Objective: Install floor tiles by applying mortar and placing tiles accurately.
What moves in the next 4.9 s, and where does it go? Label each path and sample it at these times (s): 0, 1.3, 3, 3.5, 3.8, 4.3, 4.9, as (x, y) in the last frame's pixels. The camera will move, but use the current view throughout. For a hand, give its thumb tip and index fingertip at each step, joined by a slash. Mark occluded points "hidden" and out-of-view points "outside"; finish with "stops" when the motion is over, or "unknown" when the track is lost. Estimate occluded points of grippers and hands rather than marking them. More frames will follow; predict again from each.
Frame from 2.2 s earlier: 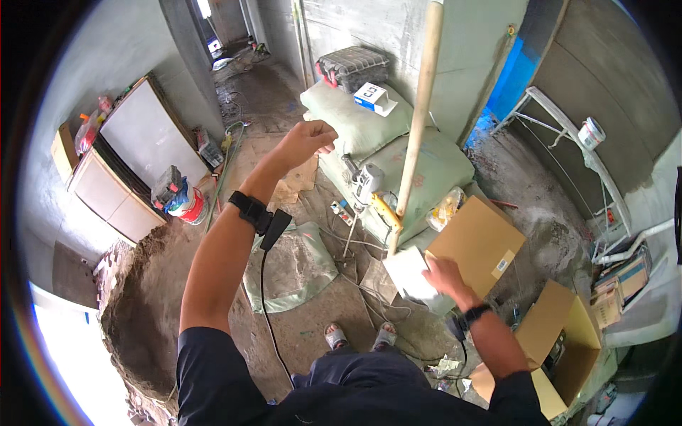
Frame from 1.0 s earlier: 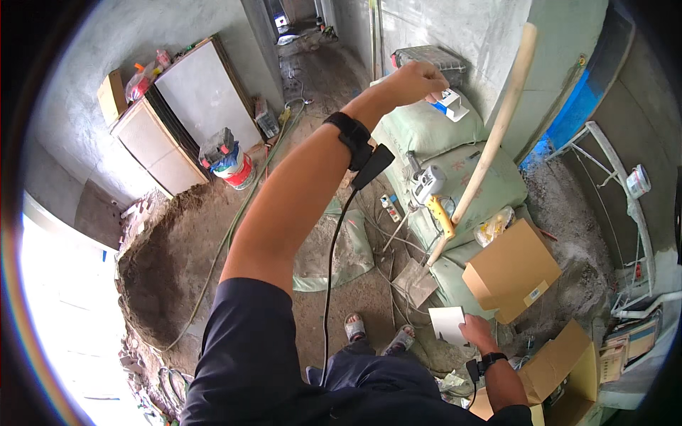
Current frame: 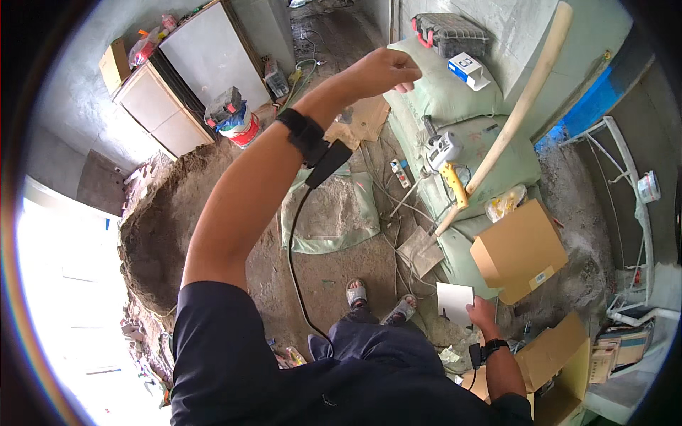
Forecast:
white cut tile with black motif: (455, 304) (450, 294) (456, 303) (389, 219) (291, 159) (239, 190) (255, 101)
left hand: (420, 75)/(416, 78) (533, 128)/(527, 128) (397, 135)/(391, 134) (302, 237)/(311, 238) (271, 182)/(286, 176) (232, 191)/(232, 193) (249, 101)/(243, 105)
right hand: (468, 306)/(475, 305) (466, 298)/(472, 297) (469, 307)/(475, 308) (423, 233)/(424, 231) (323, 180)/(324, 176) (389, 142)/(395, 146) (369, 57)/(376, 63)

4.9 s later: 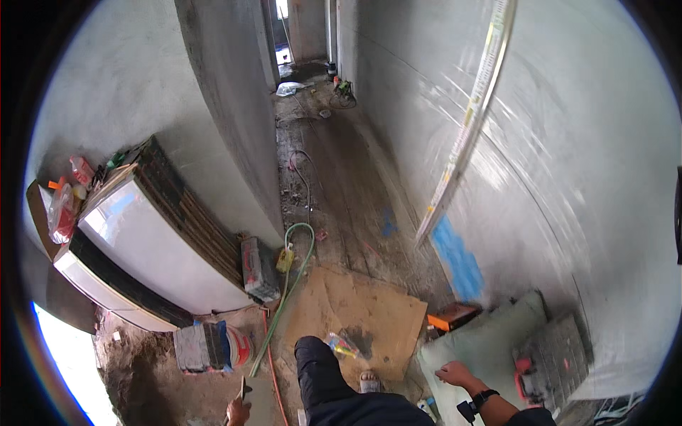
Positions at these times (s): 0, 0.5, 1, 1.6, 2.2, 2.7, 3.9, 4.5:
white cut tile with black motif: (259, 399) (285, 231) (287, 172) (286, 126) (289, 82) (284, 82) (273, 46) (300, 41)
left hand: (253, 407)/(244, 403) (279, 229)/(276, 230) (281, 169)/(278, 171) (283, 124)/(280, 127) (286, 80)/(284, 82) (283, 81)/(280, 83) (270, 45)/(270, 46) (297, 41)/(296, 42)
right hand: (435, 375)/(442, 378) (429, 292)/(436, 300) (413, 205)/(418, 208) (384, 107)/(386, 109) (363, 81)/(366, 83) (350, 64)/(352, 66) (345, 42)/(347, 42) (334, 53)/(336, 54)

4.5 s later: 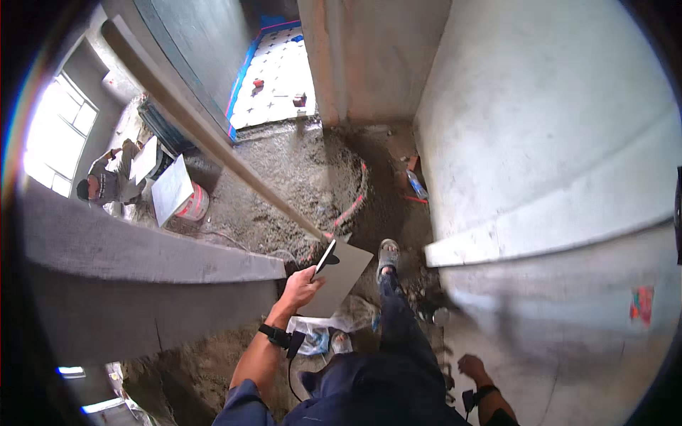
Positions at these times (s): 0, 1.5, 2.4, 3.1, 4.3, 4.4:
white cut tile with black motif: (334, 279) (261, 160) (217, 62) (225, 30) (230, 32) (230, 32)
left hand: (319, 282)/(314, 277) (251, 158)/(252, 160) (209, 62)/(212, 70) (223, 25)/(227, 18) (220, 34)/(220, 38) (221, 34)/(220, 39)
right hand: (454, 361)/(457, 363) (419, 135)/(419, 139) (237, 47)/(237, 51) (240, 25)/(241, 28) (248, 19)/(248, 23) (247, 19)/(248, 23)

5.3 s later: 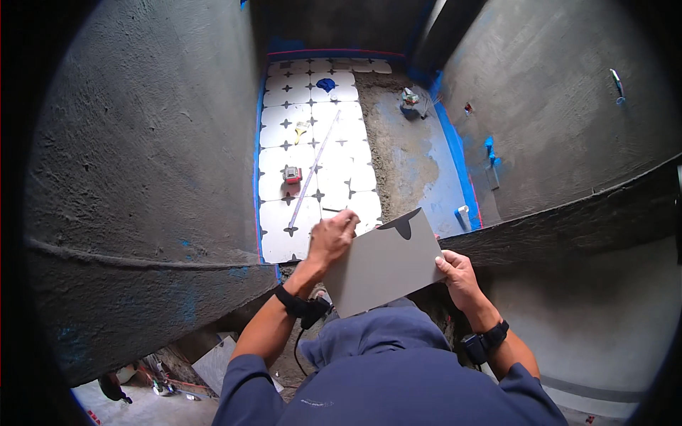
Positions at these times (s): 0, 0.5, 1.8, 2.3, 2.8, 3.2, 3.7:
white cut tile with black motif: (384, 264) (398, 259) (396, 259) (406, 238) (410, 234) (410, 226) (437, 247)
left hand: (354, 222)/(353, 222) (346, 252)/(350, 238) (346, 276)/(347, 265) (359, 264)/(362, 256) (366, 268)/(366, 256) (357, 250)/(362, 253) (288, 302)/(284, 310)
right hand: (439, 259)/(430, 258) (459, 249)/(446, 250) (452, 247)/(439, 242) (422, 264)/(418, 253) (431, 259)/(424, 245) (423, 269)/(416, 253) (443, 275)/(442, 264)

